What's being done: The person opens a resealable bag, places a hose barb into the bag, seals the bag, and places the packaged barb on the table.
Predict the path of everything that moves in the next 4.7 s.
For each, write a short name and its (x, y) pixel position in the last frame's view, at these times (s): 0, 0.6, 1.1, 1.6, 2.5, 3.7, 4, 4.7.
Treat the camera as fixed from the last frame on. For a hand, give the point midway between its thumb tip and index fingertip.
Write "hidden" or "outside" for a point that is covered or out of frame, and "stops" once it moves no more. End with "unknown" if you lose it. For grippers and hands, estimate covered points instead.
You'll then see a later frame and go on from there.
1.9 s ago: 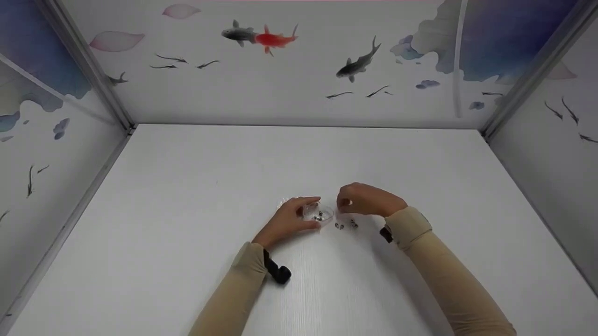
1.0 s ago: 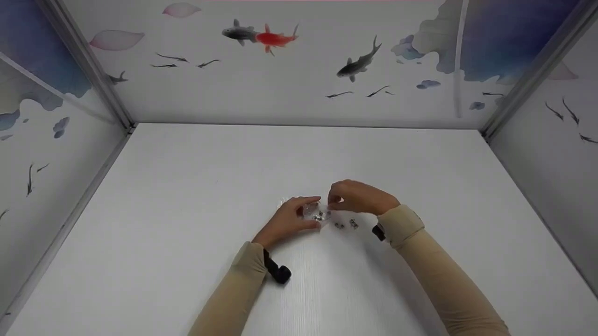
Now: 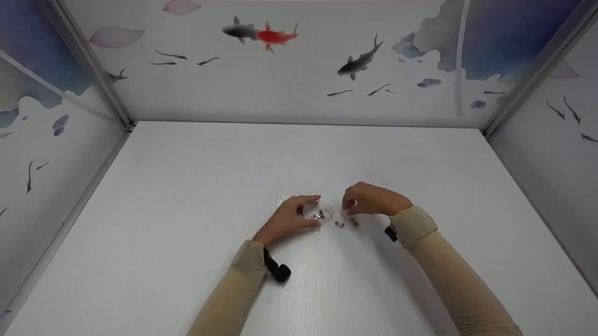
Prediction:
small metal nut: (352, 219) (352, 219) (351, 218) (350, 217) (339, 207) (328, 207) (325, 215) (325, 215)
right hand: (349, 214) (353, 218) (352, 218) (352, 217) (344, 209) (333, 209) (340, 212) (354, 220)

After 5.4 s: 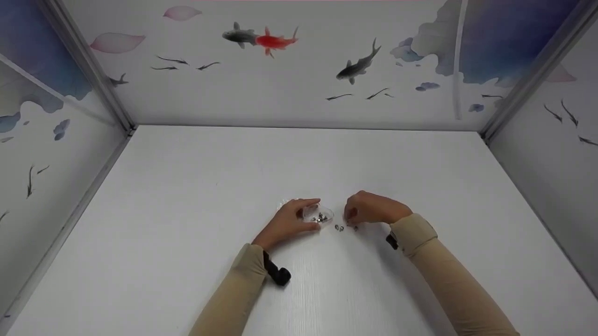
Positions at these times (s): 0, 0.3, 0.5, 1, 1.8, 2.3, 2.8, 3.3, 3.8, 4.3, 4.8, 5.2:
small metal nut: (351, 225) (350, 225) (350, 224) (343, 217) (330, 210) (325, 211) (320, 211) stops
right hand: (351, 225) (350, 225) (351, 224) (348, 219) (335, 213) (330, 212) (334, 213) (342, 221) (345, 229) (345, 231) (345, 230) (344, 226)

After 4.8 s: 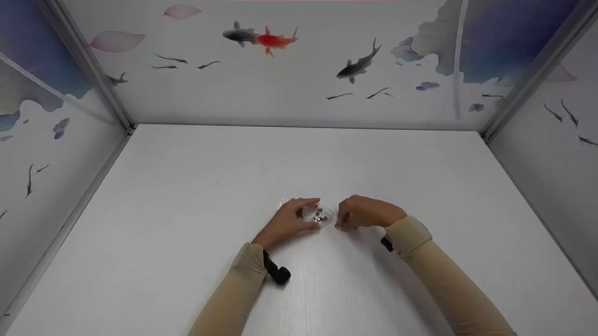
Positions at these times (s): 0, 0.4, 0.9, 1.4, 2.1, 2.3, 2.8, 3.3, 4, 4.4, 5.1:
small metal nut: (341, 227) (340, 224) (337, 219) (328, 215) (324, 210) (323, 213) (323, 213) (323, 213) hidden hidden hidden
right hand: (345, 230) (344, 226) (341, 222) (334, 218) (329, 213) (330, 214) (338, 219) (340, 225) stops

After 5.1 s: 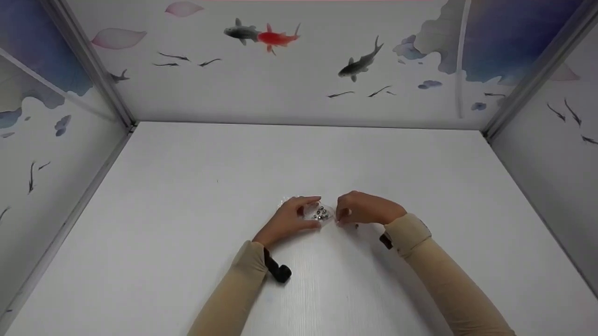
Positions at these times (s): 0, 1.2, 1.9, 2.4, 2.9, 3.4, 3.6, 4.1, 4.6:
small metal nut: (338, 222) (325, 209) (321, 206) hidden hidden hidden hidden hidden hidden
right hand: (342, 223) (330, 212) (327, 211) (336, 213) (349, 220) (357, 226) stops

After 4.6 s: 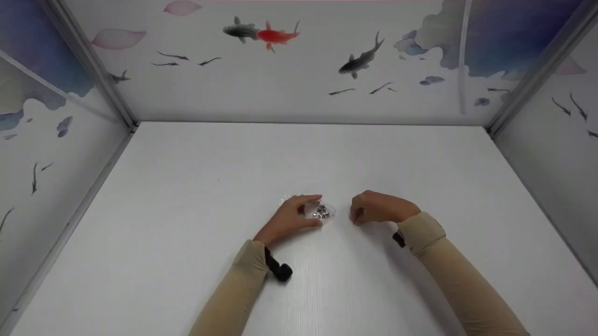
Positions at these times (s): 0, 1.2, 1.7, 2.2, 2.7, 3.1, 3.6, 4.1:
clear resealable plastic bag: (312, 212) (312, 211) (312, 211) (312, 210) (311, 215) (312, 215) (313, 216) (310, 226)
small metal nut: (356, 223) (334, 208) (326, 206) (324, 204) hidden hidden hidden hidden
left hand: (326, 210) (326, 210) (326, 211) (326, 205) (319, 197) (321, 199) (324, 201) (319, 201)
right hand: (359, 224) (339, 212) (331, 211) (330, 210) (329, 212) (330, 228) (329, 229) (337, 220)

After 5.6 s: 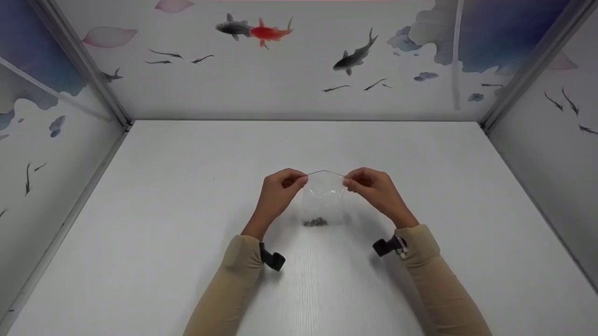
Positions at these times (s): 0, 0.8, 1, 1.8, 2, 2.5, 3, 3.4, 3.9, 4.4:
left hand: (312, 180) (313, 181) (315, 182) (318, 184) (319, 184) (323, 185) stops
right hand: (348, 183) (349, 185) (348, 186) (345, 187) (345, 186) (341, 188) (340, 189) (337, 189) (332, 190) (332, 189)

